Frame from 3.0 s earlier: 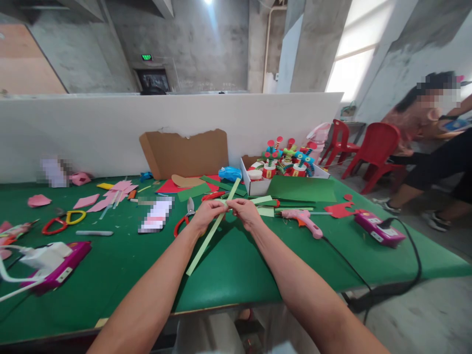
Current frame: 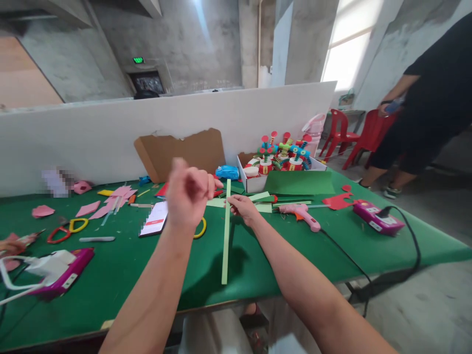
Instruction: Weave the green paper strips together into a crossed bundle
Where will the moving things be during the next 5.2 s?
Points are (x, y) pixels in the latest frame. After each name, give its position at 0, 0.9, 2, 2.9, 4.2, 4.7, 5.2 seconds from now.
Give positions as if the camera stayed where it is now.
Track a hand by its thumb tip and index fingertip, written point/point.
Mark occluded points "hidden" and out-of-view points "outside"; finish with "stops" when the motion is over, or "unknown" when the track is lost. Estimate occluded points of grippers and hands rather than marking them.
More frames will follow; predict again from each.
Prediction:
light green paper strip: (226, 231) (238, 243) (210, 233) (210, 228) (230, 247) stops
dark green paper strip: hidden hidden hidden (253, 127) (228, 194) (229, 195) (238, 192)
left hand: (197, 168)/(205, 189) (209, 187)/(210, 192) (217, 194)/(214, 197) (213, 188)/(210, 194) (235, 205)/(228, 214) (236, 207)/(231, 218) (238, 208)/(233, 213)
right hand: (225, 198)/(225, 203) (217, 215)/(220, 219) (246, 189)/(242, 190) (247, 98)/(244, 95) (229, 205)/(231, 207) (228, 209)/(231, 205) (231, 205)/(233, 206)

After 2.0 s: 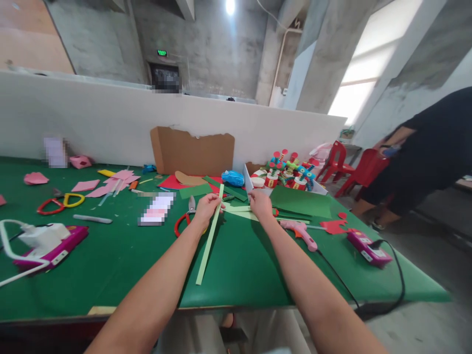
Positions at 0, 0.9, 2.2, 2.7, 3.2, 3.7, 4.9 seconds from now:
light green paper strip: (211, 234) (212, 229) (229, 251) (231, 250) (230, 248) stops
dark green paper strip: hidden (282, 144) (236, 199) (237, 200) (245, 199) (235, 198) (234, 213)
left hand: (225, 197)/(220, 200) (223, 191)/(217, 196) (242, 212)/(232, 219) (242, 213)/(235, 223) (244, 215)/(237, 219) (240, 214)/(231, 216) (237, 210)/(231, 215)
right hand: (251, 198)/(247, 197) (283, 119)/(279, 115) (236, 210)/(235, 212) (235, 213)/(236, 210) (237, 210)/(238, 211) (240, 206)/(238, 212) (236, 215)/(236, 217)

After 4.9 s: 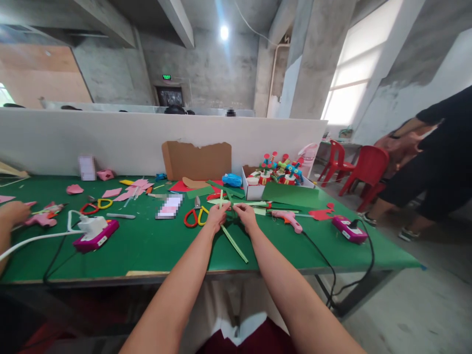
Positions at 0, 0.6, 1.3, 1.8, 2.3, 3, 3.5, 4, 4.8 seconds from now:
dark green paper strip: (232, 205) (231, 206) (229, 205) (241, 200) (234, 218) (246, 242) (247, 251) (248, 250) (244, 243)
left hand: (233, 201)/(229, 207) (232, 202)/(228, 209) (231, 200)/(226, 206) (242, 211)/(233, 214) (230, 197)/(229, 204) (237, 203)/(232, 210) (233, 203)/(227, 207) (229, 200)/(225, 205) (233, 204)/(235, 211)
right hand: (233, 206)/(233, 209) (232, 207)/(232, 210) (230, 206)/(231, 211) (237, 201)/(235, 204) (230, 211)/(230, 215) (234, 204)/(235, 209) (227, 211)/(230, 217) (227, 215)/(230, 220) (243, 201)/(244, 198)

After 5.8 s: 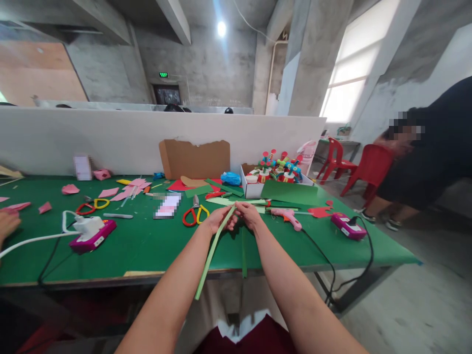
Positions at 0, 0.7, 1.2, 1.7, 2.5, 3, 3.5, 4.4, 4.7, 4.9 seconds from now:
light green paper strip: (213, 247) (216, 245) (219, 242) (219, 241) (225, 229) (236, 213) (240, 201) (240, 202) (228, 224) (219, 235)
left hand: (233, 204)/(238, 213) (240, 208)/(234, 212) (240, 208)/(236, 215) (239, 211)/(235, 217) (241, 211)/(238, 217) (241, 210)/(239, 217) (239, 208)/(238, 215) (226, 194)/(231, 208) (221, 192)/(226, 201) (229, 198)/(231, 208)
right hand: (234, 202)/(234, 208) (234, 202)/(239, 205) (235, 199)/(237, 206) (238, 199)/(241, 205) (240, 198)/(242, 203) (240, 196)/(237, 200) (236, 198)/(233, 204) (236, 199)/(235, 206) (225, 220)/(224, 228) (232, 200)/(232, 209)

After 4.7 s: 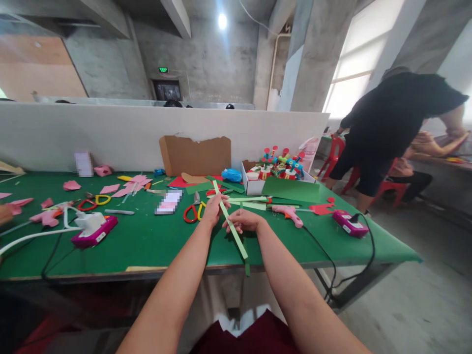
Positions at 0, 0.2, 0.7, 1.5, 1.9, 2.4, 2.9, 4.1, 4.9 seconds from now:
light green paper strip: (229, 220) (220, 231) (215, 248) stops
pink hot glue gun: (289, 212) (289, 212) (289, 212) (287, 213) (272, 191) (252, 200) (252, 200) (251, 200) (255, 198)
left hand: (222, 188)/(227, 197) (230, 195)/(232, 205) (241, 203)/(236, 210) (236, 201)/(234, 206) stops
right hand: (226, 216)/(225, 225) (233, 196)/(233, 206) (234, 200)/(238, 204) (289, 222)/(292, 220) (275, 204)/(276, 198) (249, 206)/(250, 203) (250, 207)/(251, 202) (250, 208)/(251, 201) (253, 205)/(252, 204)

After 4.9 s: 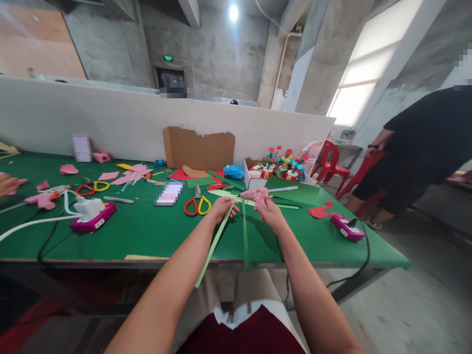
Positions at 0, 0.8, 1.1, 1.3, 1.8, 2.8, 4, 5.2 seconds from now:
dark green paper strip: (246, 236) (246, 236) (246, 236) (245, 238) (241, 237) (256, 239) (243, 237) (242, 236)
pink hot glue gun: (258, 197) (296, 212) (297, 216) stops
left hand: (238, 200)/(237, 203) (230, 192)/(230, 196) (231, 193)/(230, 196) (230, 194)/(230, 196) (229, 194)/(229, 197) (234, 197)/(230, 201) (235, 202)/(233, 202) (236, 203)/(234, 203)
right hand: (255, 203)/(254, 202) (293, 213)/(297, 223) (261, 203)/(264, 209) (238, 207)/(244, 205) (243, 206)/(245, 206) (233, 201)/(236, 200) (234, 201)/(237, 204) (234, 201)/(237, 205)

